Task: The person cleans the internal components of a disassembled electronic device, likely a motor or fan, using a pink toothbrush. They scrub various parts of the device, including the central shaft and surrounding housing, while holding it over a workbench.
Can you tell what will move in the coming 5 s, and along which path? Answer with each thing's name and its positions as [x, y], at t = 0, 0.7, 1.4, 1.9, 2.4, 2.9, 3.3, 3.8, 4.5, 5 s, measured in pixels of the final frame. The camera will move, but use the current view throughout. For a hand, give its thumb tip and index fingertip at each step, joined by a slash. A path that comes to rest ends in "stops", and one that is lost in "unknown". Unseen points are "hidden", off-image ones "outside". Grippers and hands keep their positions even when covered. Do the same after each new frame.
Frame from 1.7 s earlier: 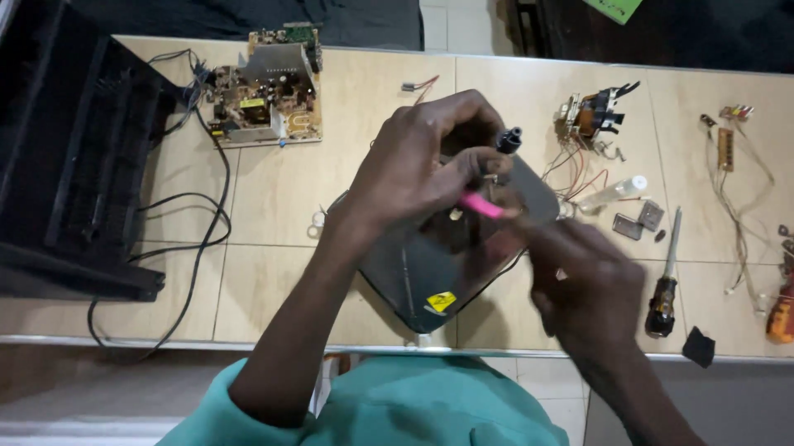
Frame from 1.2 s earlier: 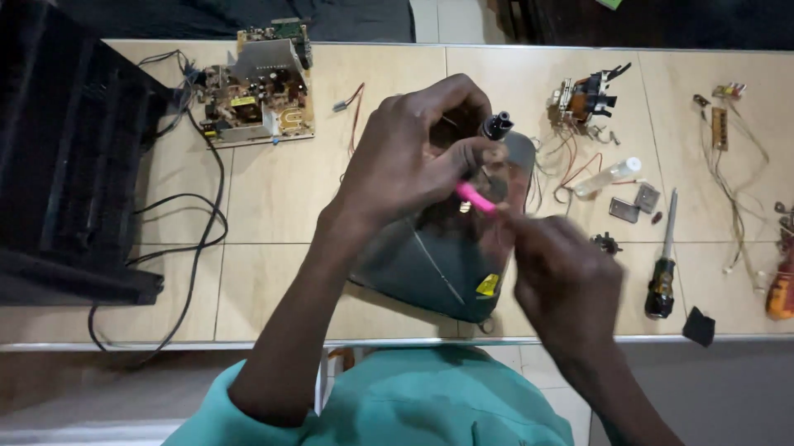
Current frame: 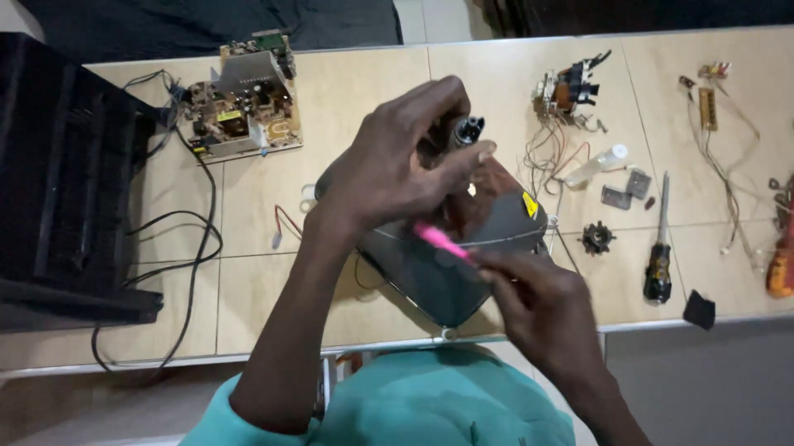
grey CRT picture tube: [437, 221] [436, 202] [410, 204] [395, 210] [401, 209] [439, 204] [465, 190] [496, 164] [476, 145] [473, 172]
pink toothbrush: [452, 248] [465, 242] [372, 246] [367, 259] [447, 256] [475, 194] [478, 177] [495, 178] [542, 137] [490, 146]
left hand: [492, 148]/[457, 133] [425, 174]/[454, 147] [365, 241]/[324, 176] [300, 231]/[280, 182] [318, 223]/[308, 175] [441, 170]/[449, 134] [433, 164]/[445, 145] [476, 140]/[473, 106] [488, 94]/[496, 97] [497, 95]/[504, 88]
right hand: [489, 278]/[475, 255] [487, 284]/[477, 266] [419, 292]/[404, 250] [414, 307]/[390, 263] [478, 306]/[468, 282] [481, 237]/[473, 194] [494, 237]/[485, 188] [523, 234]/[500, 183] [531, 185]/[523, 169] [441, 169]/[441, 133]

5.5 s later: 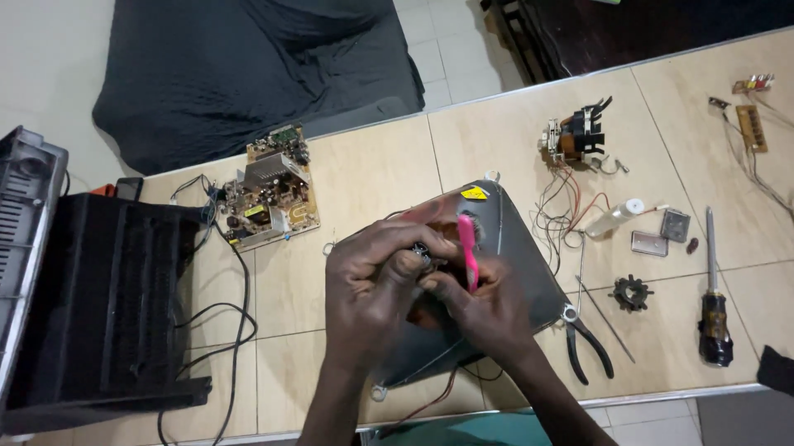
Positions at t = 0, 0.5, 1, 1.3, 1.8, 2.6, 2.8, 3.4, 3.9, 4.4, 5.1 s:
grey CRT picture tube: [447, 282] [433, 277] [395, 273] [372, 264] [363, 265] [355, 248] [367, 246] [356, 248] [376, 297] [380, 306] [343, 337]
pink toothbrush: [469, 254] [505, 236] [492, 231] [502, 220] [513, 198] [483, 232] [502, 228] [555, 225] [474, 281] [432, 286] [529, 220]
left hand: [423, 249]/[445, 247] [436, 261]/[437, 240] [429, 275]/[424, 237] [416, 265]/[425, 259] [434, 271]/[425, 258] [385, 270]/[399, 251] [406, 266]/[416, 252] [405, 252]/[421, 234] [405, 283]/[414, 248] [419, 281]/[416, 245] [399, 284]/[396, 244]
right hand: [437, 287]/[432, 268] [448, 272]/[453, 276] [431, 259]/[413, 245] [423, 251]/[416, 250] [444, 252]/[436, 232] [407, 262]/[409, 253] [419, 260]/[425, 250] [540, 236]/[525, 232] [508, 280]/[502, 261] [476, 294]/[461, 286] [556, 222]/[548, 216]

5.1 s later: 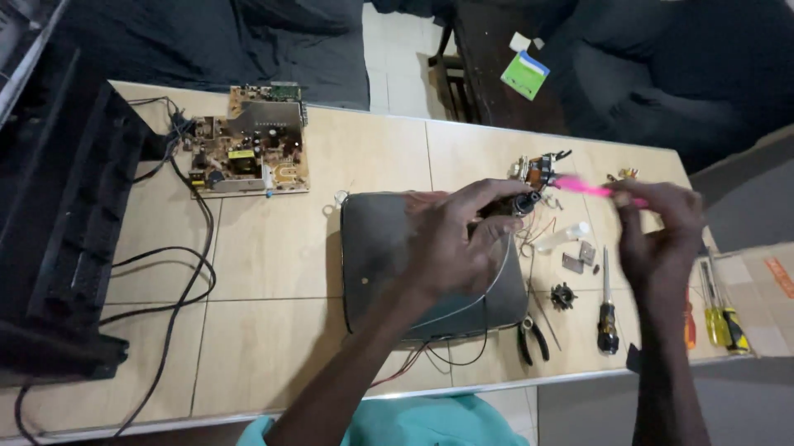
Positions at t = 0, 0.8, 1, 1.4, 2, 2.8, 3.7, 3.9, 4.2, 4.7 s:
grey CRT picture tube: [432, 265] [462, 258] [468, 255] [483, 251] [497, 254] [504, 248] [524, 271] [518, 273] [500, 264] [461, 270]
pink toothbrush: [595, 191] [572, 210] [596, 190] [560, 204] [573, 196] [584, 178] [536, 237] [510, 255] [632, 265] [564, 192]
left hand: [513, 217]/[526, 180] [534, 220]/[551, 175] [535, 213]/[550, 177] [529, 216]/[569, 179] [542, 215]/[555, 176] [525, 213]/[549, 183] [514, 220]/[549, 188] [516, 223]/[540, 188] [460, 238]/[463, 200] [329, 232]/[344, 235]
right hand: [622, 192]/[612, 189] [618, 202]/[600, 195] [609, 193]/[607, 186] [591, 187]/[580, 193] [599, 191]/[583, 187] [613, 185]/[600, 180] [563, 237]/[561, 229] [539, 252]/[534, 243] [598, 269]/[593, 267] [517, 229]/[526, 188]

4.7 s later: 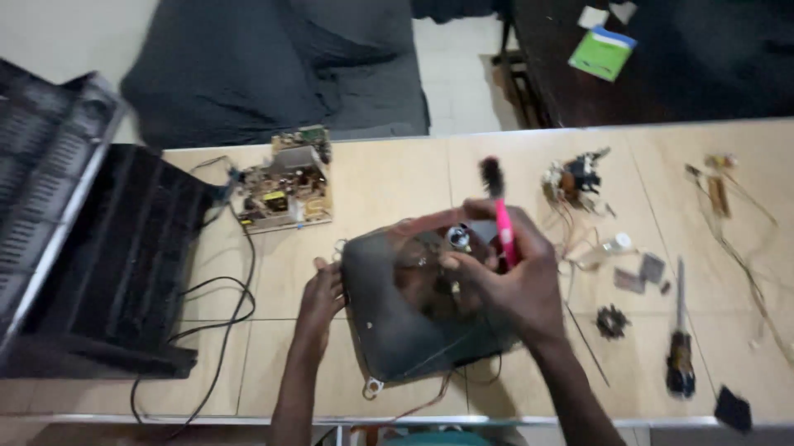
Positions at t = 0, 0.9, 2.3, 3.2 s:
grey CRT picture tube: [432, 297] [402, 274] [439, 323] [361, 255]
pink toothbrush: [502, 218] [510, 256] [581, 391] [483, 270]
left hand: [320, 262]/[348, 262] [327, 230]/[333, 256] [323, 278]/[351, 264] [227, 266]/[256, 244]
right hand: [448, 261]/[466, 216] [464, 228]/[469, 267] [545, 394]/[533, 362] [438, 313]/[446, 259]

